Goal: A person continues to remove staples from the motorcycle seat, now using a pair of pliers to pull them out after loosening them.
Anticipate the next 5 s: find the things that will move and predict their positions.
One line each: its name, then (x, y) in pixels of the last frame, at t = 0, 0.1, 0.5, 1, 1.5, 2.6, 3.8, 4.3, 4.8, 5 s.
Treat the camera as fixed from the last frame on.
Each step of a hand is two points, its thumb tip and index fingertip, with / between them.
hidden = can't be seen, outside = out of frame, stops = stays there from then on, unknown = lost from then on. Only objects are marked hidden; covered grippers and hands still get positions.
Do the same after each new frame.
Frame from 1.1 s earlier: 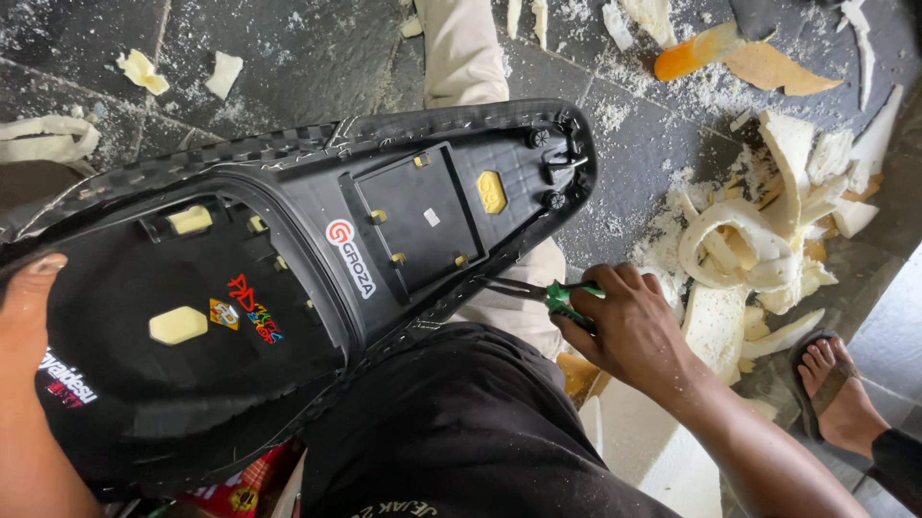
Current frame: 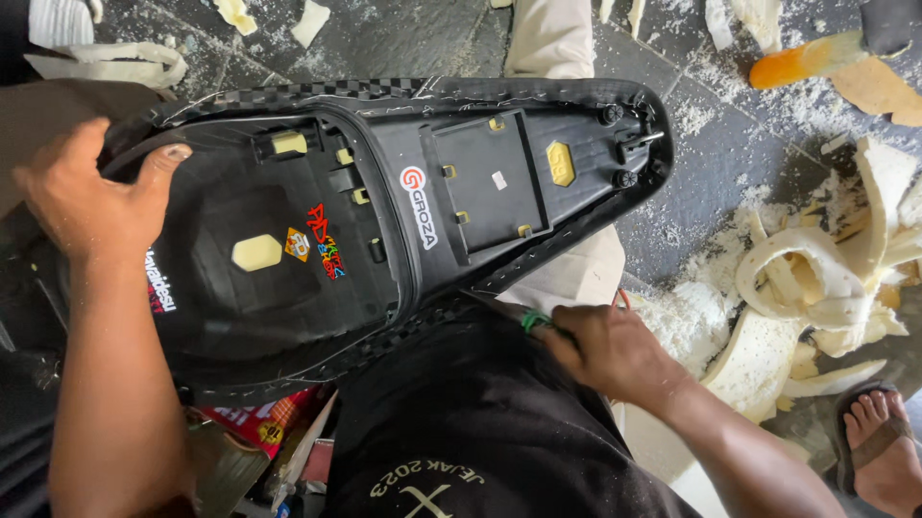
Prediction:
black motorcycle seat: (339, 230) (338, 231) (415, 161) (451, 159) (454, 155) (440, 160) (429, 161) stops
green-handled long-nose pliers: (529, 318) (539, 324) (624, 267) (623, 271) (618, 248) (577, 288) (540, 318) (527, 333) (519, 327) (516, 330)
left hand: (191, 155)/(123, 149) (190, 156)/(129, 144) (273, 103)/(197, 87) (271, 156)/(218, 105) (276, 163)/(220, 105) (274, 158)/(215, 97) (257, 142)/(218, 91) stops
right hand: (542, 342)/(564, 348) (560, 341)/(587, 367) (626, 307)/(644, 303) (652, 284)/(624, 309) (619, 273)/(637, 280) (580, 320)/(607, 315) (555, 344)/(569, 354) (543, 369)/(562, 366) (532, 365)/(556, 355) (528, 365)/(556, 362)

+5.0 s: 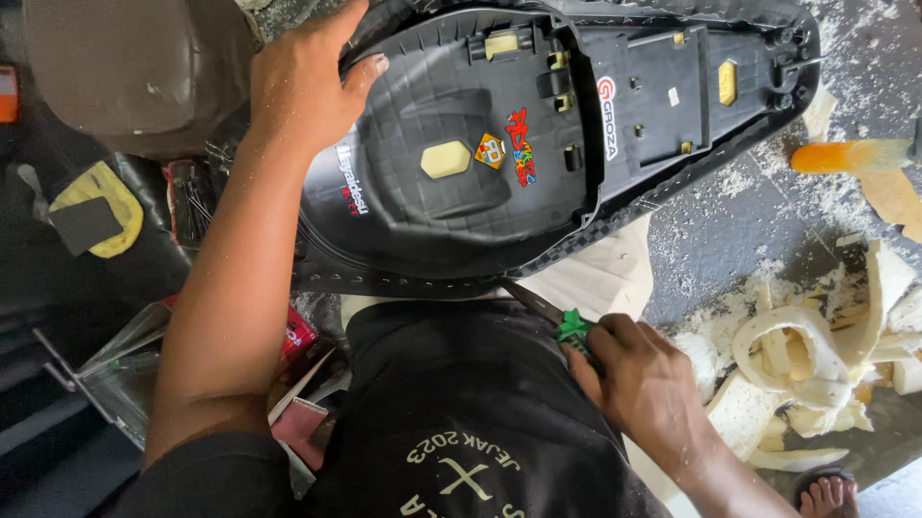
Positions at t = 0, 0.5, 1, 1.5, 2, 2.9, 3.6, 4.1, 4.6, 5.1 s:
black motorcycle seat: (527, 138) (533, 131) (526, 134) (614, 107) (672, 78) (664, 75) (665, 80) (665, 85) (667, 94) (657, 96)
green-handled long-nose pliers: (566, 322) (581, 330) (567, 335) (696, 304) (700, 280) (674, 310) (667, 302) (653, 320) (654, 327) (643, 341)
left hand: (378, 69)/(365, 12) (377, 62)/(363, 3) (320, 145)/(287, 68) (463, 198)/(439, 126) (522, 179)/(515, 93) (520, 182)/(511, 96) (522, 183)/(514, 95) (528, 186)/(517, 98) (535, 188)/(530, 99) (531, 190)/(521, 102)
right hand: (572, 357)/(598, 361) (594, 370)/(604, 363) (593, 347)/(579, 371) (685, 334)/(684, 334) (689, 308)/(710, 327) (671, 339)/(686, 355) (661, 331)/(686, 352) (648, 351)/(670, 369) (650, 358)/(671, 378) (646, 371)/(661, 392)

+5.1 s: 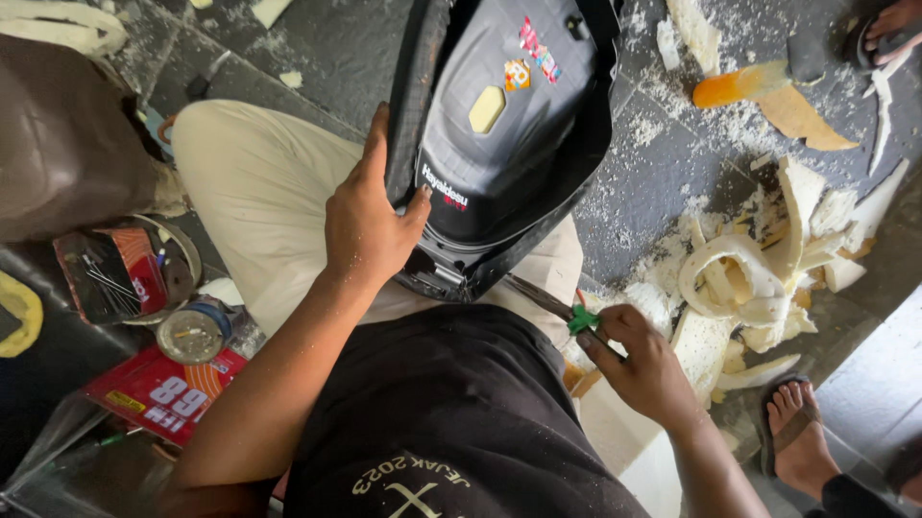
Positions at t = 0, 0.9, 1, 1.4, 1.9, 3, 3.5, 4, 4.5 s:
black motorcycle seat: (516, 79) (513, 83) (513, 84) (517, 88) (518, 84) (520, 92) (518, 89) (530, 85) (565, 88)
green-handled long-nose pliers: (575, 317) (541, 328) (540, 334) (562, 332) (546, 339) (567, 315) (578, 345) (515, 330) (541, 341)
left hand: (421, 199)/(382, 113) (430, 195)/(390, 106) (427, 189)/(386, 100) (432, 187)/(390, 100) (442, 181)/(393, 105) (441, 163)/(397, 104) (444, 167)/(401, 100) (433, 143)/(410, 99) (471, 165)/(443, 109)
right hand: (582, 347)/(601, 362) (558, 349)/(567, 364) (571, 350)/(563, 376) (571, 367)/(574, 367) (557, 369)/(565, 378) (575, 352)/(583, 353) (591, 378)/(589, 373) (523, 365)/(534, 367) (551, 369)/(559, 394)

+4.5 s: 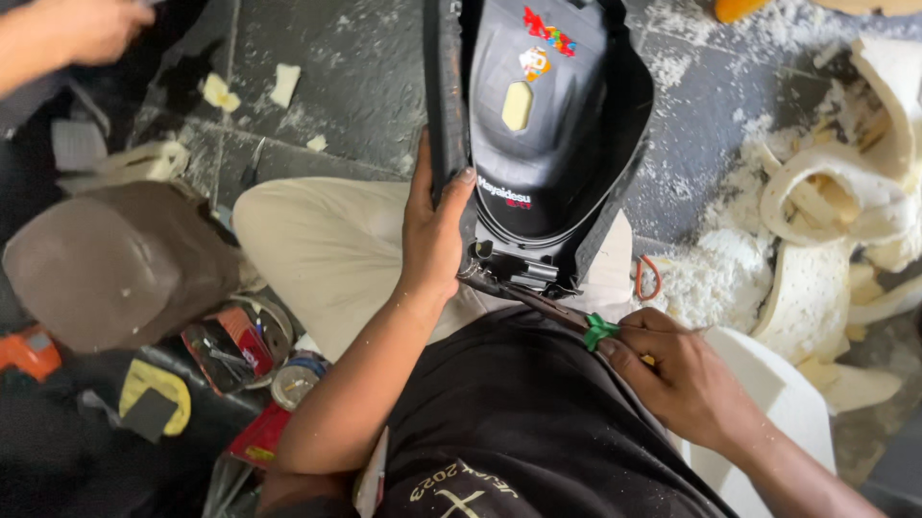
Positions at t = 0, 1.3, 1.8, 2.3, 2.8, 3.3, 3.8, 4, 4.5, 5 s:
black motorcycle seat: (536, 79) (536, 70) (536, 75) (542, 70) (568, 56) (576, 55) (576, 57) (568, 56) (557, 61) (555, 65)
green-handled long-nose pliers: (591, 328) (600, 331) (606, 326) (603, 331) (617, 346) (583, 323) (577, 332) (571, 338) (686, 273) (658, 245)
left hand: (467, 181)/(431, 137) (493, 180)/(451, 131) (494, 185)/(452, 133) (500, 181)/(454, 130) (503, 176)/(450, 128) (502, 180)/(460, 136) (494, 175)/(456, 131) (488, 174)/(444, 130) (477, 267)/(429, 160) (452, 288)/(422, 188)
right hand: (606, 354)/(625, 377) (610, 372)/(611, 371) (613, 369)/(637, 363) (608, 366)/(634, 374) (634, 349)/(626, 410) (585, 353)/(605, 386) (582, 353)/(586, 384) (593, 336)/(604, 386) (674, 314)/(664, 339) (632, 258)/(638, 238)

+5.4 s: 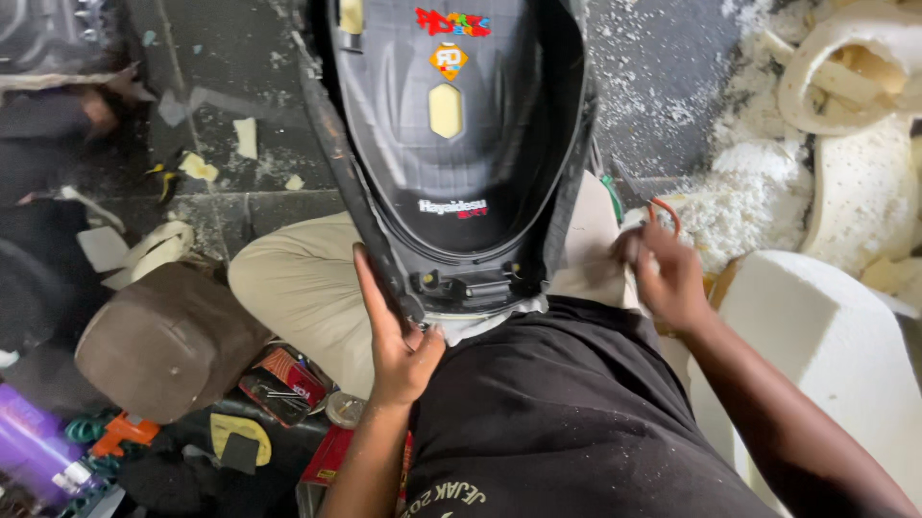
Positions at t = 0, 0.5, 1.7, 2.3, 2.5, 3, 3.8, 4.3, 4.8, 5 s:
black motorcycle seat: (447, 75) (441, 87) (439, 97) (462, 95) (456, 88) (449, 93) (448, 89) (444, 91) (456, 97) (451, 95)
green-handled long-nose pliers: (609, 194) (597, 178) (590, 331) (623, 345) (609, 343) (610, 345) (601, 322) (599, 335) (608, 343) (610, 342)
left hand: (439, 335)/(359, 259) (480, 336)/(369, 278) (477, 331)/(389, 270) (507, 330)/(430, 268) (501, 332)/(424, 265) (497, 335)/(417, 276) (490, 333)/(402, 270) (484, 332)/(398, 266) (501, 331)/(426, 266) (493, 331)/(417, 269)
right hand: (628, 265)/(623, 277) (602, 196)/(608, 191) (611, 340)/(626, 379) (625, 389)/(651, 378) (606, 383)/(645, 383) (623, 377)/(649, 395) (600, 362)/(624, 355) (604, 370)/(636, 361) (605, 388)/(656, 381) (606, 383)/(654, 375)

